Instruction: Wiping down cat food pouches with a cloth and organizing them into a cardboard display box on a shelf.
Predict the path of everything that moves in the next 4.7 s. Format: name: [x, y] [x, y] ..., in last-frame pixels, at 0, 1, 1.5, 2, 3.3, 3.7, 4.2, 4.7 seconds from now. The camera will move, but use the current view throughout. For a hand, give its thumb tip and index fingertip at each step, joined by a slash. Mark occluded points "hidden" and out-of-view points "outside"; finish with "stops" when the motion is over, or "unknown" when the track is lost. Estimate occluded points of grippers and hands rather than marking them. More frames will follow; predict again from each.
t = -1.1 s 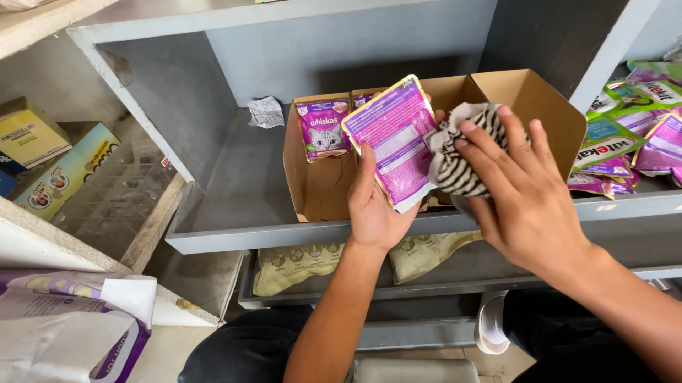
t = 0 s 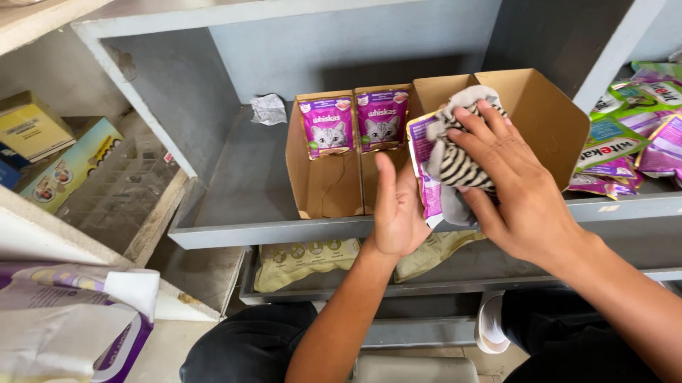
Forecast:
purple Whiskas cat food pouch: [432, 168] [470, 135] [418, 82] [400, 87] [400, 140] [384, 125] stops
black and white striped cloth: [465, 154] [516, 187] [530, 166] [464, 216] [473, 222] stops
left hand: [379, 158]/[451, 129] [427, 138]/[402, 69] [405, 73]/[416, 45] [384, 72]/[379, 64] [394, 104]/[393, 103] [397, 175]/[399, 171] [401, 144]/[400, 133] [409, 166]/[402, 127]
right hand: [471, 194]/[455, 134] [511, 175]/[504, 149] [532, 150]/[524, 140] [469, 231]/[454, 190] [435, 245]/[433, 209] [430, 241]/[431, 207] [433, 244]/[432, 206] [435, 245]/[431, 206]

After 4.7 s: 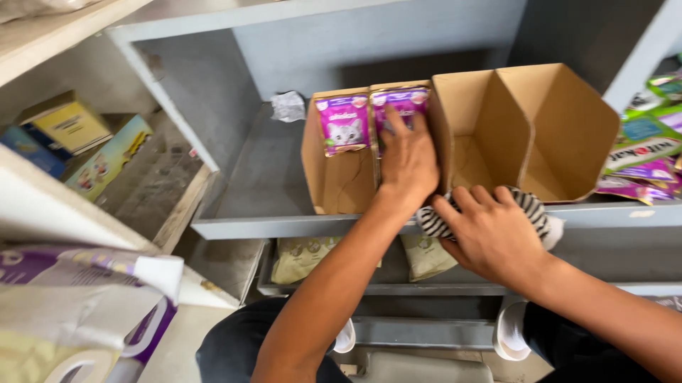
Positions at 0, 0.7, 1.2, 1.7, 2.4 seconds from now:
left hand: [422, 159]/[415, 120] [371, 131]/[357, 118] [373, 129]/[356, 110] [363, 136]/[368, 121] [419, 136]/[421, 138]

